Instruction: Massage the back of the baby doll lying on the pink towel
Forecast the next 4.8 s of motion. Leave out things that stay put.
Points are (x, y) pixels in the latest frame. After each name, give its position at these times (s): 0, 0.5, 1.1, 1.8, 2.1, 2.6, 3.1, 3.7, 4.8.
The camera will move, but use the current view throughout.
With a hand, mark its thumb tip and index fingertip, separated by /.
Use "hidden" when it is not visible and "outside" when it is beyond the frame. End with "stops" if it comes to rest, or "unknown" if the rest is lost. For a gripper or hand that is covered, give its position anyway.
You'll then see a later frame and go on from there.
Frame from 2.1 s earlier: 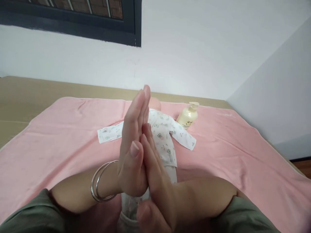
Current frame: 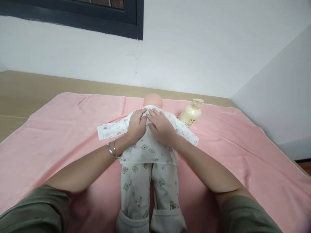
left hand: (144, 117)/(147, 111) (144, 118)/(148, 111) (146, 117)/(148, 111) (149, 116)/(148, 110) (150, 122)/(151, 114) (152, 122)/(152, 117) (149, 118)/(149, 121) (148, 117)/(148, 111) (147, 116)/(148, 116)
right hand: (149, 124)/(145, 115) (147, 129)/(145, 117) (148, 127)/(147, 116) (153, 116)/(157, 108) (153, 116)/(156, 110) (155, 115)/(157, 111) (153, 118)/(155, 112) (153, 120)/(152, 113) (152, 121)/(151, 112)

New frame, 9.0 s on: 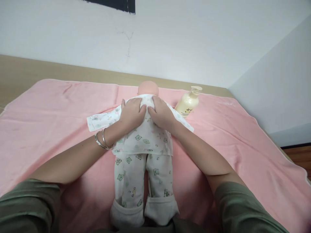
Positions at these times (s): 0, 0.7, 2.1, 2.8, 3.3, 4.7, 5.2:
left hand: (143, 105)/(145, 106) (144, 104)/(145, 102) (145, 104)/(144, 98) (143, 104)/(145, 102) (146, 110)/(145, 109) (142, 106)/(144, 107) (146, 109)/(148, 102)
right hand: (149, 106)/(148, 103) (147, 112)/(146, 102) (151, 102)/(152, 104) (148, 108)/(145, 102) (151, 104)/(152, 95) (150, 107)/(148, 105) (150, 102)/(151, 101)

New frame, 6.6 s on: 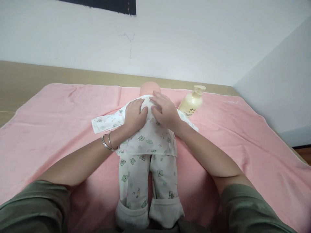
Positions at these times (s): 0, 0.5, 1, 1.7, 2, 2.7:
left hand: (145, 106)/(148, 102) (145, 107)/(148, 102) (145, 107)/(148, 101) (161, 75)/(173, 82) (176, 72)/(196, 77) (146, 76)/(166, 73)
right hand: (153, 106)/(148, 98) (152, 108)/(150, 96) (153, 107)/(150, 95) (209, 68)/(212, 55) (192, 74)/(192, 73) (193, 83)/(187, 85)

